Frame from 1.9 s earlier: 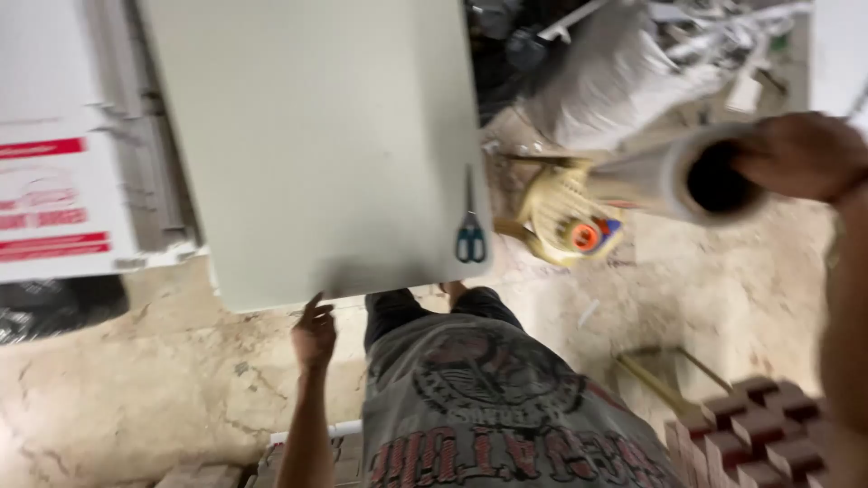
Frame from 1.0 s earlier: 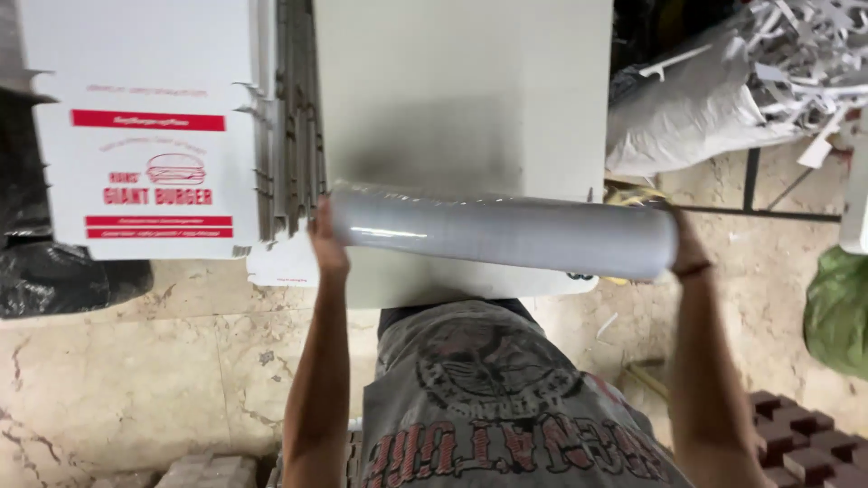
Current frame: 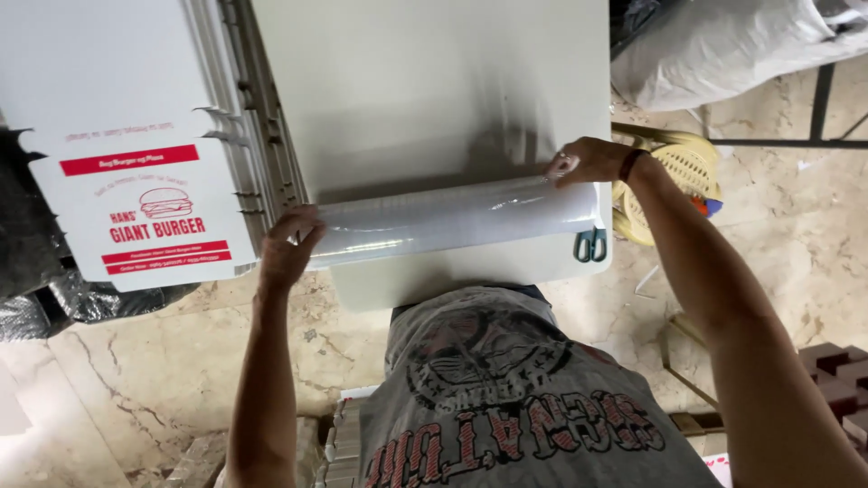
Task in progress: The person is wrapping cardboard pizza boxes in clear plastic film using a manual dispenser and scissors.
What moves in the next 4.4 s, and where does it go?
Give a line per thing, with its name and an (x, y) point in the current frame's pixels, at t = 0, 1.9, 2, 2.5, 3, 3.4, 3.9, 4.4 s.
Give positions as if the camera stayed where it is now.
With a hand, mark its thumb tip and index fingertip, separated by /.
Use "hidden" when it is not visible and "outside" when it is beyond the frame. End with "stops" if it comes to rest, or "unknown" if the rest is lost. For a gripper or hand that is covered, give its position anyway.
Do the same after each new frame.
roll of clear plastic film: (450, 220) outside outside outside outside outside (418, 82) (458, 251)
left hand: (326, 227)/(324, 222) outside outside outside outside outside (212, 81)/(214, 82) (276, 311)/(277, 311)
right hand: (558, 184)/(550, 170) outside outside outside outside outside (689, 13)/(710, 33) (708, 228)/(717, 240)

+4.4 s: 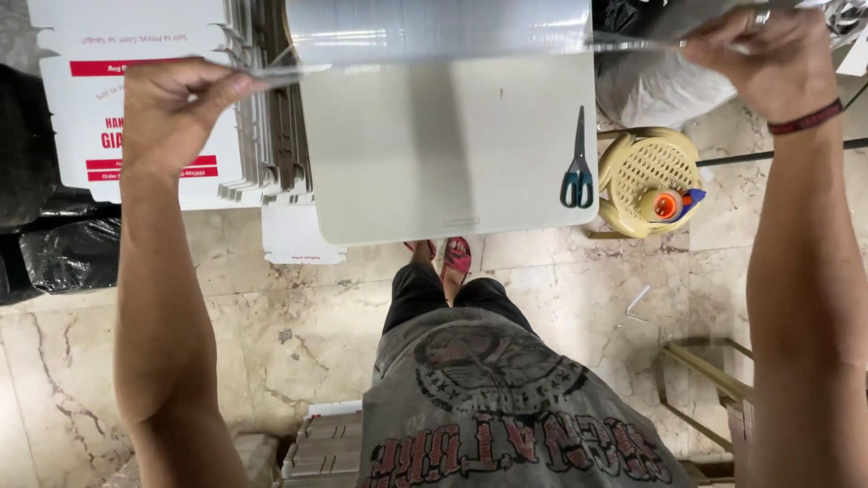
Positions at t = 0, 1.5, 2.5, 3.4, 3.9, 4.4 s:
roll of clear plastic film: (439, 24) (446, 188) (447, 139) (436, 130) (430, 54) (430, 1)
left hand: (249, 83)/(250, 77) (354, 209)/(309, 174) (328, 104)/(324, 111) (317, 90)/(306, 95) (294, 59)/(278, 33) outside
right hand: (684, 40)/(693, 48) (577, 177)/(600, 155) (567, 86)/(568, 93) (563, 88)/(562, 99) (570, 41)/(581, 20) outside

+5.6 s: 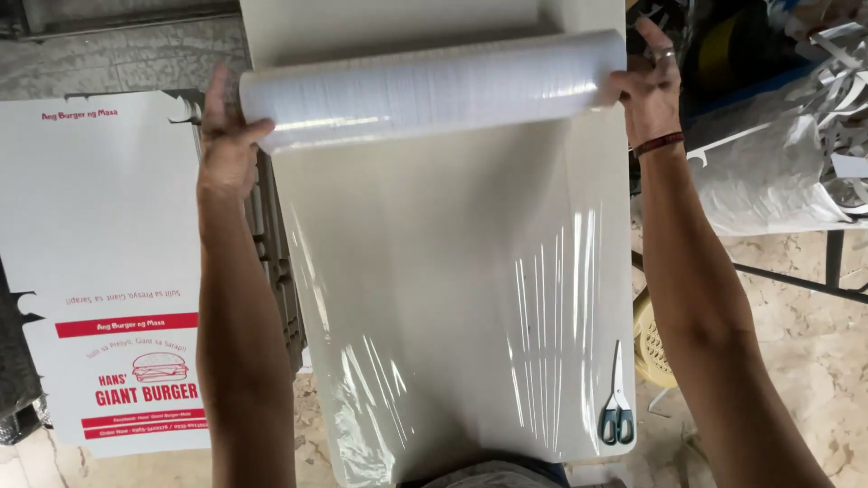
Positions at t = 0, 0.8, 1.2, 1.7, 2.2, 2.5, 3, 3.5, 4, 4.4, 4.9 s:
roll of clear plastic film: (434, 91) (418, 78) (397, 65) (387, 53) (405, 49) (415, 48) (407, 65) stops
teal-handled scissors: (616, 401) (616, 401) (619, 396) (668, 361) (529, 84) (533, 94) (537, 124) hidden hidden hidden hidden
left hand: (267, 121)/(221, 64) (433, 98)/(418, 14) (443, 89)/(439, 1) (440, 77)/outside (430, 92)/outside (393, 87)/(444, 20) (383, 456)/(373, 430) outside outside outside outside
right hand: (618, 73)/(640, 22) (623, 362)/(662, 332) (613, 421)/(631, 402) (653, 367)/(671, 353) (557, 101)/(554, 75) (555, 112)/(551, 84) (581, 405)/(586, 386) outside/(592, 463) outside/(583, 468) outside outside

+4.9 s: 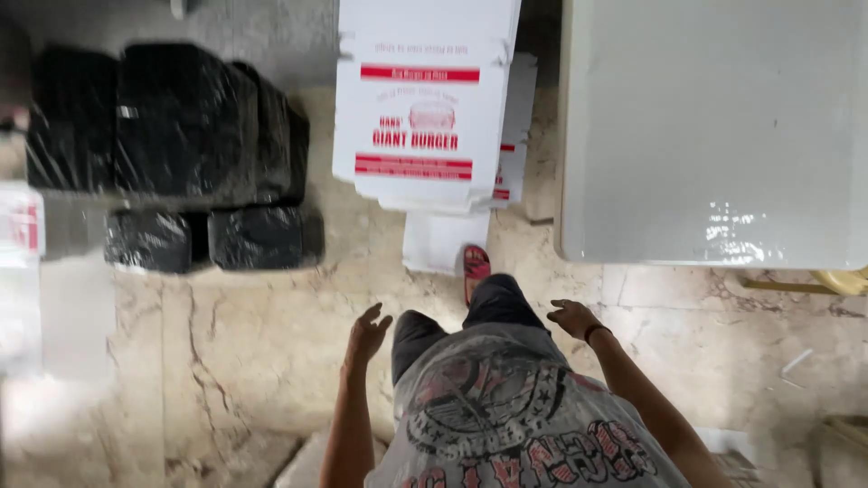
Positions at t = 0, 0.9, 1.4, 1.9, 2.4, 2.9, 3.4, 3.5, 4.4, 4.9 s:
bundle of flat white and red printed cardboard boxes: (423, 81) (417, 26) (422, 11) (423, 28) (417, 20) (425, 34) (422, 29) (422, 26) (418, 32) (421, 25)
left hand: (390, 318)/(378, 305) (363, 29)/(346, 23) outside outside stops
right hand: (545, 314)/(551, 302) (455, 152)/(490, 172) (447, 186)/(444, 216) (440, 149)/(426, 190) (432, 123)/(417, 172) (433, 136)/(417, 181) (436, 151)/(419, 194) (435, 141)/(418, 188) (432, 163)/(418, 204) (450, 127)/(431, 172)

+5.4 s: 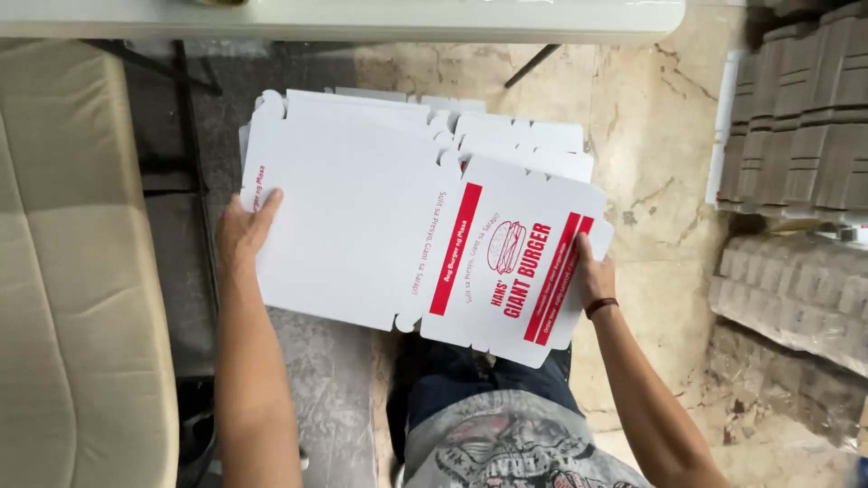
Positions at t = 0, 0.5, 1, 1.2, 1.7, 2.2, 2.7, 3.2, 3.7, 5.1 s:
bundle of flat white and red printed cardboard boxes: (420, 233) (419, 234) (417, 239) (415, 238) (415, 252) (410, 253) (410, 265) (489, 302) (486, 250) (484, 235)
left hand: (276, 183)/(243, 190) (278, 213)/(250, 228) (284, 224)/(256, 239) (277, 232)/(251, 250) (291, 305)/(279, 324) (282, 289)/(278, 302) (270, 313)/(246, 326) (176, 316)/(167, 280) (210, 295)/(154, 241) (205, 295)/(220, 260)
right hand: (577, 217)/(586, 230) (563, 208)/(583, 219) (561, 204)/(590, 217) (556, 196)/(579, 208) (535, 152)/(558, 151) (517, 158)/(548, 149) (562, 174)/(582, 169) (780, 221)/(795, 186) (798, 227)/(774, 180) (756, 236)/(708, 190)

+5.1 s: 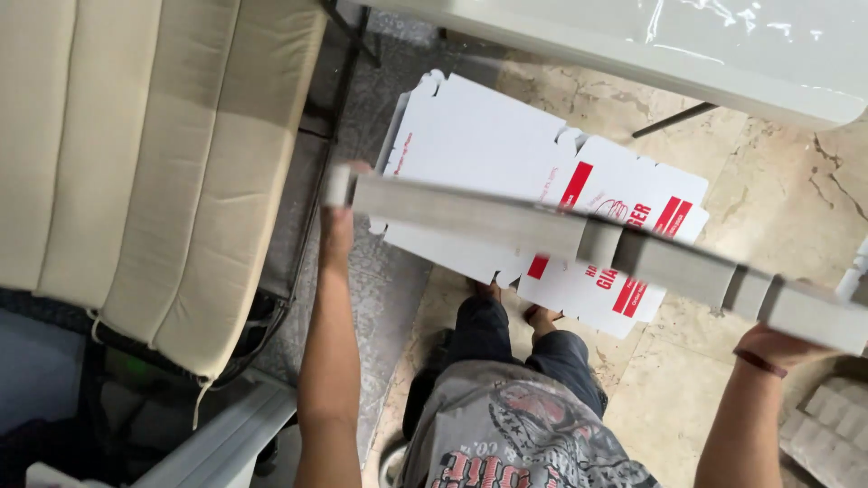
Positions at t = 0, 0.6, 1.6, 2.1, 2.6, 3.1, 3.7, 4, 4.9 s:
bundle of flat white and red printed cardboard boxes: (576, 241) (531, 259) (548, 269) (549, 264) (583, 313) (860, 379) outside outside outside
left hand: (343, 202)/(358, 184) (366, 162)/(367, 134) (417, 223)/(419, 257) (414, 228)/(410, 245) (428, 245)/(440, 270) (697, 233)/(662, 244) outside outside outside
right hand: (853, 342)/(814, 285) (734, 271)/(711, 239) (748, 248)/(723, 275) (719, 244)/(705, 276) (807, 336)/(770, 359) outside outside outside outside

